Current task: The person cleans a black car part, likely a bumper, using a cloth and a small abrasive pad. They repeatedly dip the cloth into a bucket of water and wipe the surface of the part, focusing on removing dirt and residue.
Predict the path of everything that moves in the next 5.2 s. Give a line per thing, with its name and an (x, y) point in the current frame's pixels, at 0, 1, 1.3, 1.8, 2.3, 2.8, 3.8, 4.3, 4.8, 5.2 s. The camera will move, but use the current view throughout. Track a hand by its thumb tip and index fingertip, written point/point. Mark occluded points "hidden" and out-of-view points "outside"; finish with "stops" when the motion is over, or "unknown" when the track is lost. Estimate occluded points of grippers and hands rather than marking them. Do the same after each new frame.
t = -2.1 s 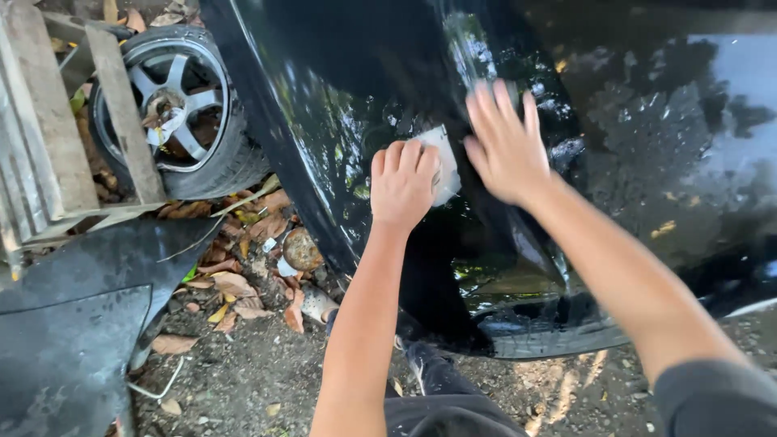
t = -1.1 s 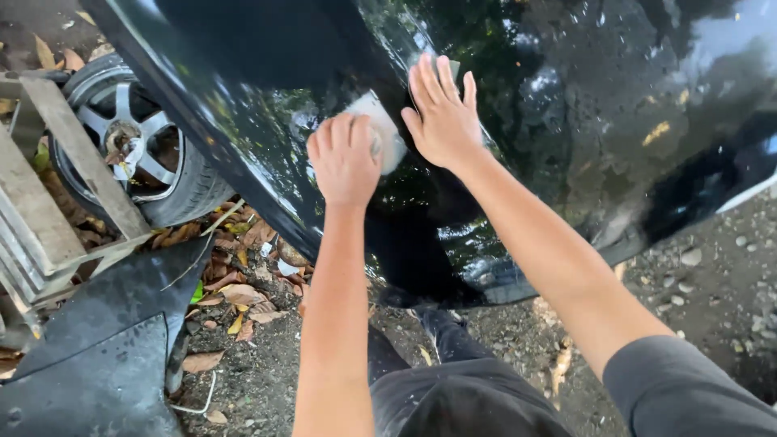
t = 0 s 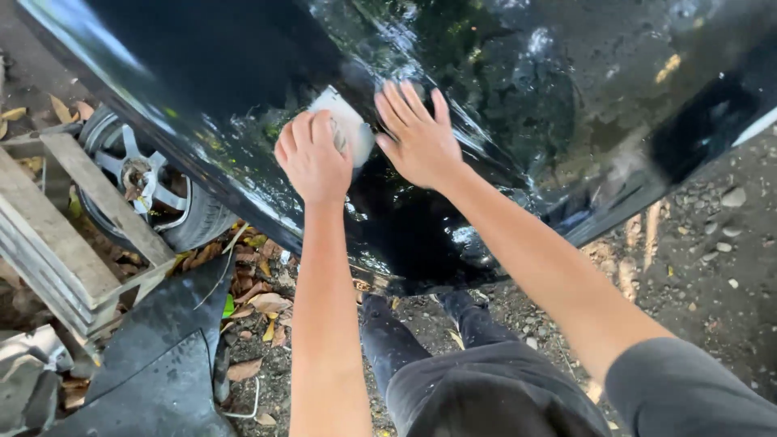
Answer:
light grey cloth: (338, 136) (341, 136) (345, 139) (350, 135) (349, 138) (344, 136) outside (666, 138) (490, 144) (484, 273)
dark grey abrasive pad: (399, 97) (446, 129) (513, 169) (506, 160) hidden hidden (514, 202) (488, 197) (568, 204) (544, 242)
left hand: (342, 135)/(327, 116) (340, 133)/(329, 115) (344, 134)/(335, 115) (345, 140)/(330, 118) (344, 137)/(336, 122) (346, 136)/(333, 117) outside (661, 164)/(677, 155) (484, 170)/(495, 148) (474, 294)/(486, 284)
right hand: (381, 140)/(381, 96) (416, 173)/(429, 126) (463, 188)/(493, 151) (463, 190)/(479, 151) (461, 208)/(468, 168) (436, 207)/(441, 164) (488, 228)/(499, 191) (482, 237)/(489, 196) (584, 212)/(567, 186) (564, 251)/(552, 243)

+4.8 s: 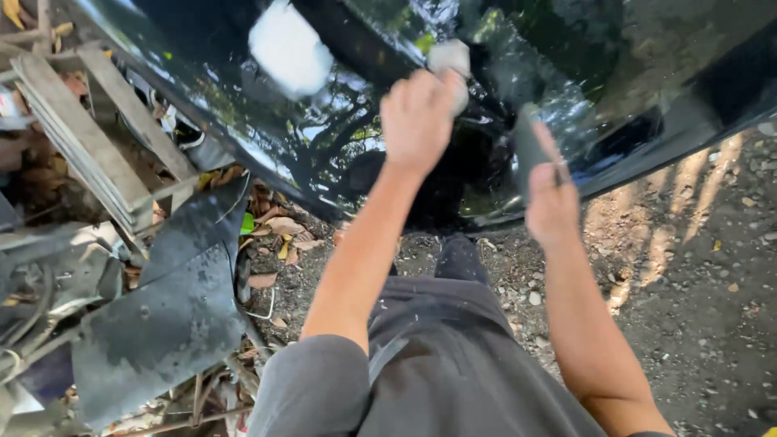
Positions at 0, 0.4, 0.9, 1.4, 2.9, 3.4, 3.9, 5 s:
light grey cloth: (449, 70) (437, 215) (320, 254) (338, 228) (379, 172) (306, 242) (362, 189) (598, 12)
dark grey abrasive pad: (531, 148) (515, 191) (358, 252) hidden (330, 248) (313, 283) (346, 322) (537, 119)
left hand: (442, 101)/(453, 75) (427, 236)/(438, 227) (326, 253)/(319, 246) (328, 226)/(335, 222) (329, 257)/(329, 261) (322, 294)/(317, 298) (353, 330)/(346, 335) (546, 138)/(515, 109)
right hand: (543, 159)/(536, 128) (532, 202)/(527, 193) (357, 256)/(359, 248) (341, 232)/(338, 230) (380, 182)/(380, 174) (314, 241)/(307, 229) (368, 199)/(364, 169) (600, 20)/outside

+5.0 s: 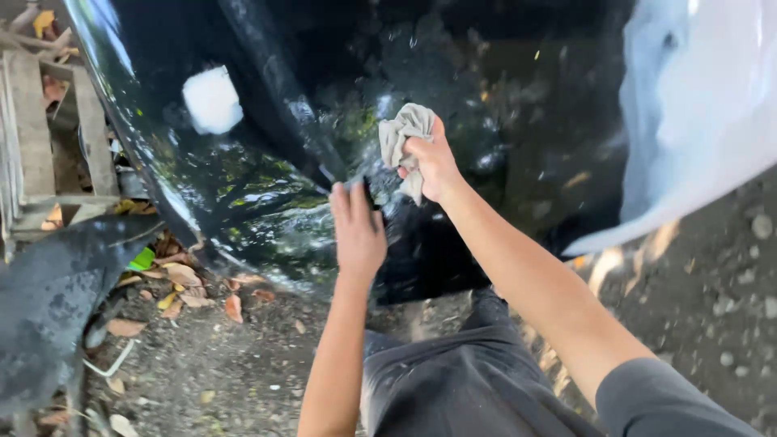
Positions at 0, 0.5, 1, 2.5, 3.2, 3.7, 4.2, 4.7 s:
light grey cloth: (407, 140) outside (416, 204) hidden (514, 58) (517, 210) (562, 137) (628, 12)
dark grey abrasive pad: (365, 197) (459, 148) (409, 255) (466, 318) (485, 281) (524, 257) (567, 170) (614, 76)
left hand: (372, 213)/(349, 183) (474, 162)/(450, 137) (431, 259)/(402, 252) (490, 310)/(465, 314) (509, 282)/(483, 278) (548, 265)/(523, 256) (593, 142)/(565, 132) (628, 75)/(589, 56)
right hand: (404, 143)/(413, 112) outside (434, 219)/(416, 203) (315, 184)/(297, 182) (523, 63)/(522, 54) (512, 213)/(514, 203) (565, 151)/(558, 133) (617, 23)/outside

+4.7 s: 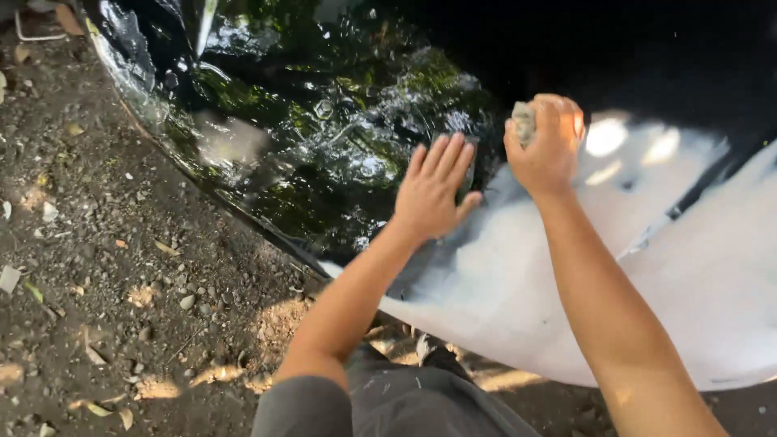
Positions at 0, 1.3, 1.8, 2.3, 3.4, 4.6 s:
light grey cloth: (524, 123) (541, 118) (557, 119) (532, 118) stops
dark grey abrasive pad: (463, 164) (439, 27) (498, 35) (495, 142) (346, 91) (380, 33)
left hand: (473, 175)/(459, 124) (469, 52)/(443, 15) (522, 75)/(503, 27) (508, 154)/(490, 109) (394, 120)/(357, 92) (426, 62)/(393, 26)
right hand: (511, 125)/(531, 105) (532, 120)/(547, 106) (562, 117)/(558, 112) (531, 120)/(545, 98) (527, 126)/(541, 108) (510, 128)/(539, 101)

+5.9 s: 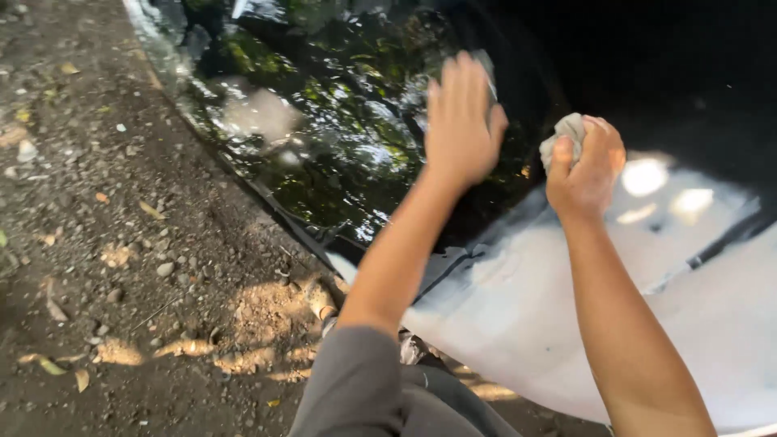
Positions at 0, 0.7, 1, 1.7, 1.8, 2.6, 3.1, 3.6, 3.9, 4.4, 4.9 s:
light grey cloth: (566, 137) (566, 142) (574, 139) (571, 137) (572, 137) (572, 137) (573, 138) (571, 139) (567, 139) (562, 141) (552, 151)
dark grey abrasive pad: (478, 70) (341, 113) (416, 190) (398, 206) (395, 208) (412, 239) (346, 197) (306, 173) (348, 207) (318, 195) (411, 176)
left hand: (499, 112)/(475, 65) (369, 128)/(333, 99) (440, 218)/(411, 173) (418, 225)/(387, 196) (409, 225)/(382, 190) (428, 254)/(397, 215) (372, 213)/(337, 181) (343, 185)/(304, 165) (378, 216)/(339, 190) (352, 197)/(310, 185) (441, 194)/(404, 165)
right hand: (562, 141)/(582, 120) (561, 153)/(580, 131) (555, 160)/(592, 126) (558, 159)/(581, 134) (558, 158)/(578, 137) (562, 160)/(579, 139) (560, 161)/(579, 140) (562, 160)/(579, 140) (557, 160)/(573, 140) (552, 162)/(573, 136) (527, 168)/(555, 149)

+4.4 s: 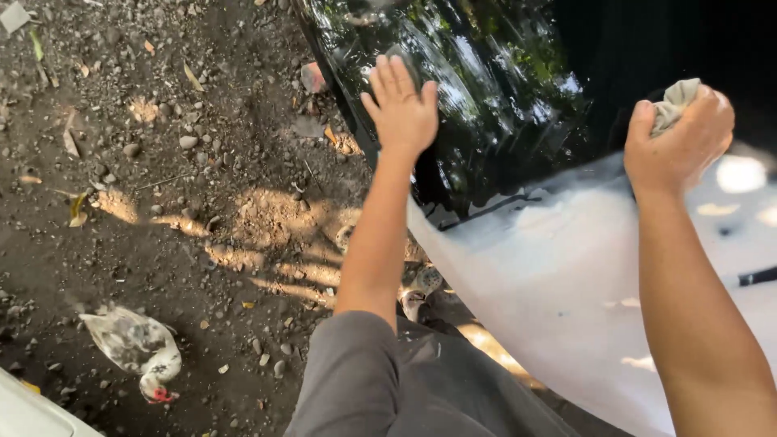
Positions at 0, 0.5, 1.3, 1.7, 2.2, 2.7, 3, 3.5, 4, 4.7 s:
light grey cloth: (674, 104) (660, 111) (589, 24) (619, 24) (628, 14) (630, 11) (635, 3) (634, 4) (635, 5) outside
dark grey abrasive pad: (402, 72) (504, 86) outside outside (568, 23) outside outside outside outside outside
left hand: (436, 87)/(399, 57) (526, 117)/(503, 71) (517, 56)/outside (528, 7)/outside (557, 77)/(585, 15) (578, 30)/outside (581, 17)/outside outside outside outside
right hand: (651, 125)/(689, 101) (623, 123)/(665, 108) (573, 28)/(600, 13) (593, 36)/(635, 11) (605, 17)/outside (606, 18)/outside (612, 10)/outside (615, 4)/outside (619, 5)/outside outside

